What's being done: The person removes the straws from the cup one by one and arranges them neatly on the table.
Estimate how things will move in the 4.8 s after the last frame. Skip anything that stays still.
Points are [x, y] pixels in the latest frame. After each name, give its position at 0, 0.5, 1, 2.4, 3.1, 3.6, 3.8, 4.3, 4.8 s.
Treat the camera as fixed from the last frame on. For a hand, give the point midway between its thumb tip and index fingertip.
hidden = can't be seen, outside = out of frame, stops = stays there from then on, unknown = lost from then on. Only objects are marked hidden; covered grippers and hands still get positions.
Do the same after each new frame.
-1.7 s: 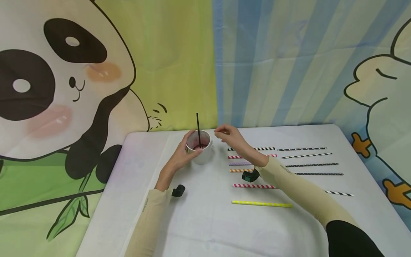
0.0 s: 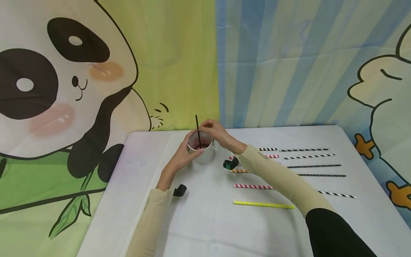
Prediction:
plain black straw: [198, 132] [198, 132] [200, 132] [213, 114] [239, 128] [255, 152] [267, 162] [287, 174] [312, 188]
right hand: [198, 128] [196, 129] [197, 129] [216, 104] [238, 123] [253, 154] [263, 164] [282, 177] [300, 192]

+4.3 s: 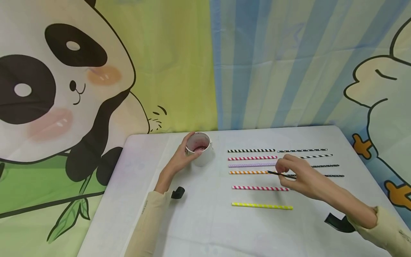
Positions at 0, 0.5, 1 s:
plain black straw: [284, 175] [309, 188] [331, 202]
right hand: [279, 178] [298, 192] [310, 205]

